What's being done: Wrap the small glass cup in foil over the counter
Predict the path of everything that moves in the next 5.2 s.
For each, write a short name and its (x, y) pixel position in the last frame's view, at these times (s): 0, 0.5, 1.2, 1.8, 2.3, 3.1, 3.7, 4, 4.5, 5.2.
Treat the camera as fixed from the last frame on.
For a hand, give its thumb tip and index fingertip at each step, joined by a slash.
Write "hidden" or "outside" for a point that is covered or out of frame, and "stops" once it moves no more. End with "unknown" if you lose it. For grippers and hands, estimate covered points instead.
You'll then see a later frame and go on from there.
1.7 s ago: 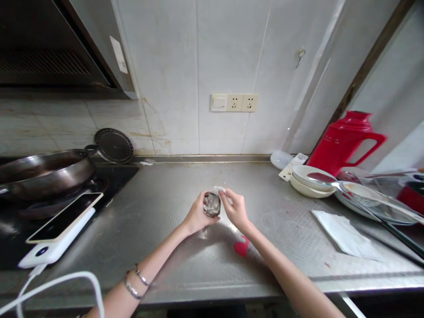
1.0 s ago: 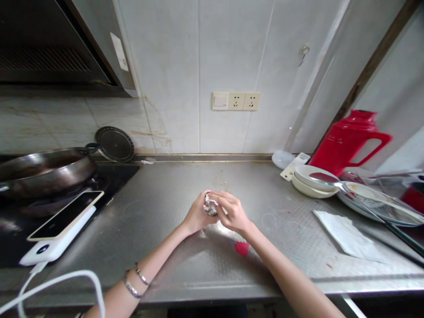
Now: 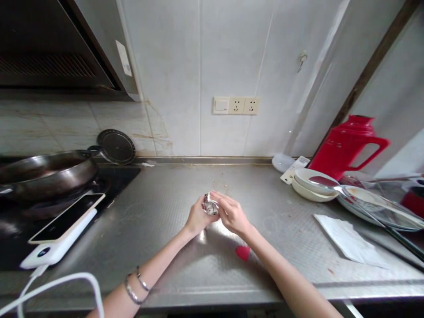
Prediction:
small glass cup: (211, 206) (206, 198) (205, 201) (208, 203) (208, 202) (206, 202) (210, 203) (209, 206) (210, 207) (209, 202)
small crumpled white foil piece: (211, 199) (206, 204) (205, 203) (215, 204) (215, 202) (210, 195) (216, 194) (216, 194) (211, 202) (224, 194)
left hand: (220, 215)/(214, 200) (214, 207)/(211, 201) (215, 210)/(210, 199) (217, 210)/(212, 202) (219, 209)/(214, 203) (215, 204)/(213, 206) (221, 221)/(211, 191) (221, 218)/(213, 195) (223, 217)/(218, 202) (220, 210)/(214, 206)
right hand: (219, 206)/(208, 197) (217, 213)/(204, 203) (214, 208)/(202, 201) (221, 207)/(210, 200) (221, 207)/(211, 200) (211, 215)/(208, 193) (208, 213)/(211, 193) (214, 204)/(211, 194) (217, 209)/(207, 203) (227, 201)/(218, 196)

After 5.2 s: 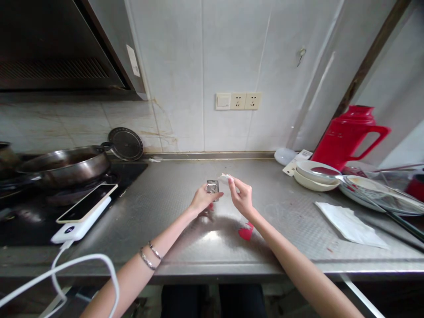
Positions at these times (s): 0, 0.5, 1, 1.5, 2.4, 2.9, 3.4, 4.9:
small crumpled white foil piece: (226, 177) (215, 191) (218, 181) (219, 176) (219, 180) (213, 180) (218, 179) (211, 185)
left hand: (223, 193)/(217, 191) (223, 196)/(219, 195) (222, 190)/(219, 193) (223, 201)/(216, 176) (224, 196)/(214, 185) (224, 202)/(214, 183) (225, 202)/(217, 186) (222, 198)/(218, 190)
right hand: (229, 183)/(221, 178) (220, 192)/(213, 194) (221, 194)/(212, 180) (215, 195)/(214, 178) (222, 184)/(217, 187) (217, 182)/(212, 186) (224, 179)/(221, 190) (216, 191)/(207, 186)

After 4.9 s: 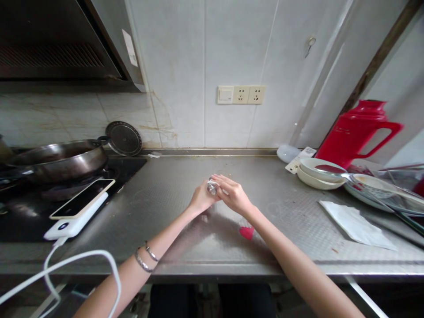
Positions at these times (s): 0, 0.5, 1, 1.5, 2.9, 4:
small crumpled white foil piece: (212, 182) (206, 196) (217, 174) (217, 174) (218, 181) (215, 187)
right hand: (217, 188)/(208, 183) (212, 199)/(200, 197) (222, 182)/(214, 173) (213, 199)/(213, 174) (223, 185)/(214, 181) (221, 189)/(210, 184)

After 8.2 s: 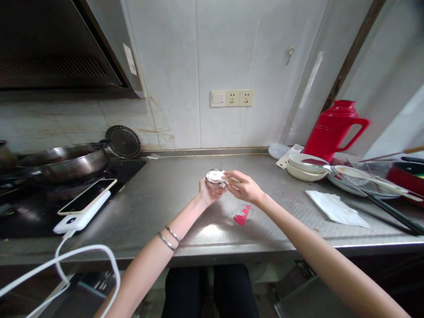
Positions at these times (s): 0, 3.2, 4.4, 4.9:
small crumpled white foil piece: (223, 177) (218, 179) (209, 178) (205, 186)
right hand: (228, 184)/(221, 180) (223, 184)/(217, 181) (214, 181)/(209, 181) (214, 191)/(205, 186)

